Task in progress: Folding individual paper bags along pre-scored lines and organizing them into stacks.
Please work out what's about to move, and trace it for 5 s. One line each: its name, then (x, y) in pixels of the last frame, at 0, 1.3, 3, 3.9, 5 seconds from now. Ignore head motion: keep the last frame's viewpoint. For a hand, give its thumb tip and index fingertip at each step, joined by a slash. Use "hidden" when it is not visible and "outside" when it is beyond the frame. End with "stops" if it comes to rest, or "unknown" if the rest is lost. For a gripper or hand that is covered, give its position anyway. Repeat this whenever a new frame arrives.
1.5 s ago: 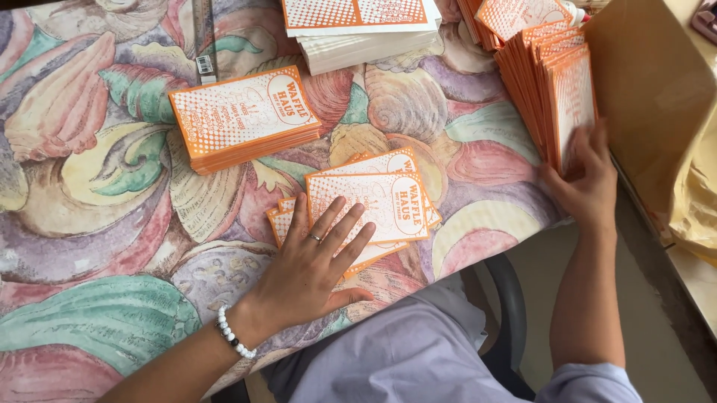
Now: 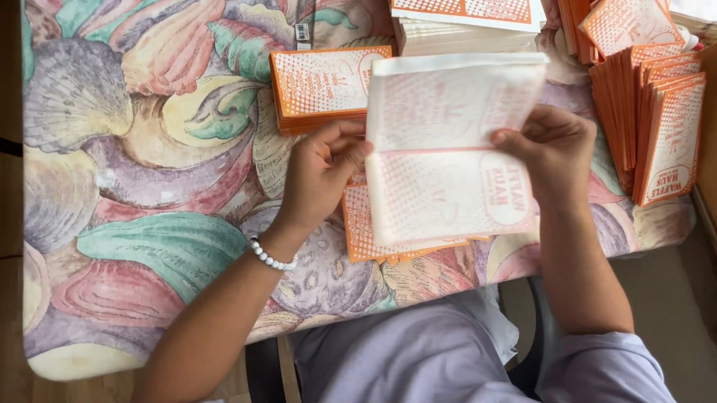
orange and white paper bag: (454, 151) (414, 197) (451, 253) hidden hidden
orange and white paper bag: hidden (620, 188) (428, 232) (428, 232) hidden
orange and white paper bag: hidden hidden (685, 125) (494, 159) (430, 243)
left hand: (372, 145)/(372, 134) (376, 168)/(381, 161) (442, 185)/(438, 144) (436, 133)/(421, 98) (339, 122)/(333, 126)
right hand: (492, 137)/(508, 116) (672, 177)/(681, 174) outside (536, 151)/(557, 130) (458, 126)/(490, 59)

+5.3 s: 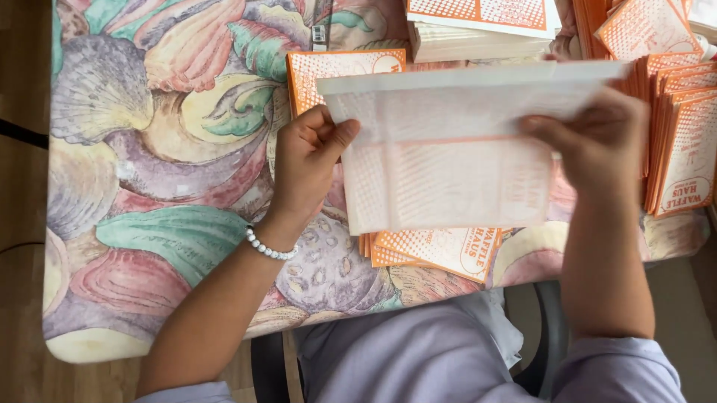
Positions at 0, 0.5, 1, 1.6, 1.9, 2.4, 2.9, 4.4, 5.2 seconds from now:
orange and white paper bag: (476, 143) (439, 227) (395, 191) (395, 191) (395, 191) (395, 191) (395, 191) hidden hidden
orange and white paper bag: (367, 151) (394, 95) (470, 239) (460, 235) (444, 225) (383, 232) stops
orange and white paper bag: (688, 153) (688, 153) (695, 142) (696, 143) (699, 142) (687, 139) (509, 178) (447, 233) (447, 233)
orange and white paper bag: hidden hidden hidden hidden hidden hidden hidden (377, 103) (362, 145)
left hand: (357, 124)/(356, 122) (316, 99)/(323, 87) (409, 201)/(425, 204) (416, 266)/(455, 247) (416, 241)/(431, 239) (461, 191)/(463, 143) (449, 143)/(437, 159) (296, 109)/(306, 117) (335, 129)/(330, 147)
right hand: (524, 126)/(547, 110) (494, 212)/(469, 206) (634, 191)/(675, 209) (671, 189)/(678, 181) (678, 190)/(687, 181) outside (606, 192)/(620, 88) (518, 170)/(519, 97) (534, 136)/(549, 121)

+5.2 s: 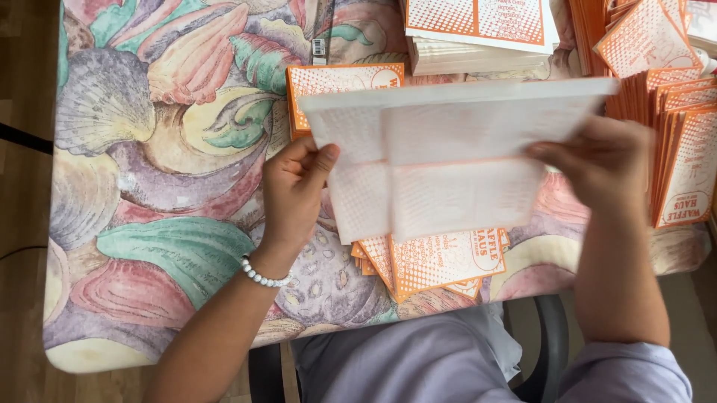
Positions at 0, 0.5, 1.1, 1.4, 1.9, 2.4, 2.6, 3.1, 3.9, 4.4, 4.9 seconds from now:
neat stack of folded orange paper bags: (342, 85) (342, 85) (342, 85) (342, 85) (358, 95) (344, 99) (303, 90) (261, 78) (253, 83) stops
orange and white paper bag: (361, 166) (435, 243) (439, 303) stops
orange and white paper bag: (476, 157) (592, 225) (433, 257) stops
unfolded two-panel printed bag sheet: (476, 19) (476, 19) (476, 19) (476, 19) (476, 19) (476, 19) (476, 19) (476, 19) outside outside outside
left hand: (335, 147)/(330, 163) (380, 216)/(401, 218) (412, 147)/(417, 113) (354, 136)/(320, 18) (331, 158)/(346, 46) (313, 153)/(323, 58) (280, 154)/(279, 41) (254, 136)/(229, 24) (451, 49)/outside (437, 42)/(421, 56) (434, 27)/(443, 33)
right hand: (534, 153)/(550, 139) (615, 192)/(594, 191) (454, 216)/(439, 162) (445, 178)/(447, 102) (407, 139)/(413, 56) (397, 145)/(407, 54) (411, 178)/(417, 92) (450, 107)/(447, 61) (487, 25)/(490, 22) (479, 37)/(473, 23) (470, 38)/(470, 39)

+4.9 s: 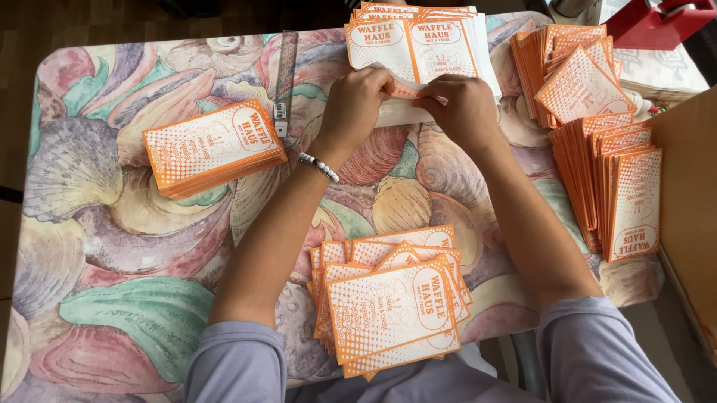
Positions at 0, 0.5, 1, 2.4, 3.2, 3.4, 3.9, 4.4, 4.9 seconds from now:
unfolded two-panel printed bag sheet: (410, 56) (397, 84) (378, 160) (407, 131) (404, 136) (399, 132) (427, 199) (403, 209) (403, 212)
left hand: (382, 87)/(390, 93) (400, 100)/(378, 77) (331, 131)/(329, 123) (333, 144)/(335, 131) (334, 147)/(337, 139) (330, 146)/(335, 143) (320, 174)/(322, 147) (346, 160)/(349, 148) (339, 165)/(344, 162)
right hand: (417, 95)/(417, 96) (448, 94)/(450, 56) (442, 160)/(452, 108) (443, 152)/(458, 145) (412, 122)/(431, 81) (412, 103)/(423, 93) (431, 132)/(430, 130) (393, 161)/(388, 155) (390, 162)/(385, 155)

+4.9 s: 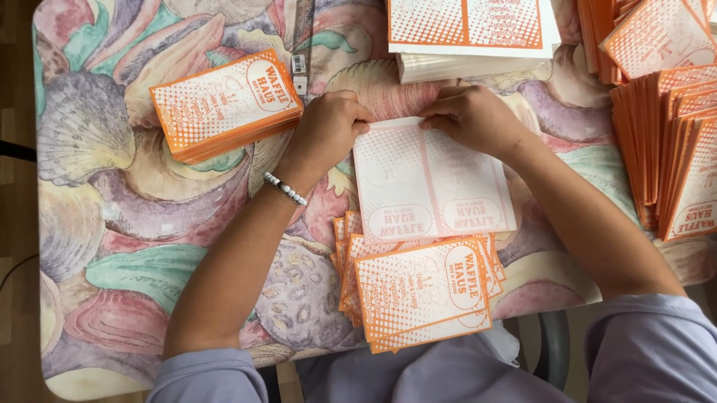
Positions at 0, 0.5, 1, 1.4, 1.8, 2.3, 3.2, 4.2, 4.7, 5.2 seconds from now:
left hand: (365, 127)/(371, 123) (362, 124)/(367, 122) (360, 121)/(367, 119) (358, 120)/(368, 120) (356, 120)/(367, 121) (372, 127)/(370, 132) (369, 132)/(362, 142) (374, 151)/(383, 125) (374, 156)/(390, 123) (378, 152)/(395, 120)
right hand: (423, 123)/(418, 115) (433, 116)/(426, 112) (446, 113)/(435, 115) (446, 113)/(435, 112) (445, 114)/(438, 114) (446, 131)/(424, 121) (446, 134)/(403, 126) (444, 131)/(417, 124) (445, 133)/(423, 125) (454, 126)/(450, 126)

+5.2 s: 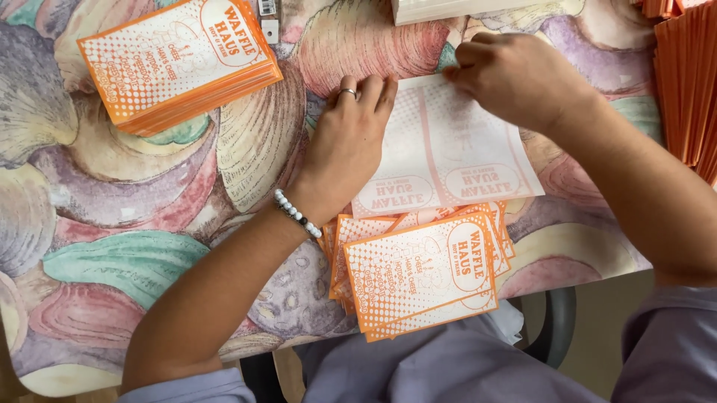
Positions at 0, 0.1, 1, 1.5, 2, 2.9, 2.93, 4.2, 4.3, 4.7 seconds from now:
unfolded two-panel printed bag sheet: (434, 143) (434, 144) (435, 149) (434, 145) (435, 145) (434, 147) (434, 146) (427, 142) (431, 141) (520, 22)
left hand: (370, 118)/(390, 78) (373, 118)/(390, 78) (381, 117)/(413, 77) (388, 116)/(408, 77) (382, 106)/(403, 82) (388, 113)/(411, 75) (388, 113)/(410, 75) (413, 117)/(415, 65) (412, 118)/(410, 79) (434, 49)/(428, 16)
right hand: (461, 83)/(457, 82) (471, 83)/(461, 78) (480, 83)/(459, 72) (498, 72)/(472, 48) (507, 81)/(480, 67) (489, 78)/(480, 70) (487, 78)/(482, 71) (506, 77)/(484, 76) (508, 61)/(492, 53) (606, 65)/outside

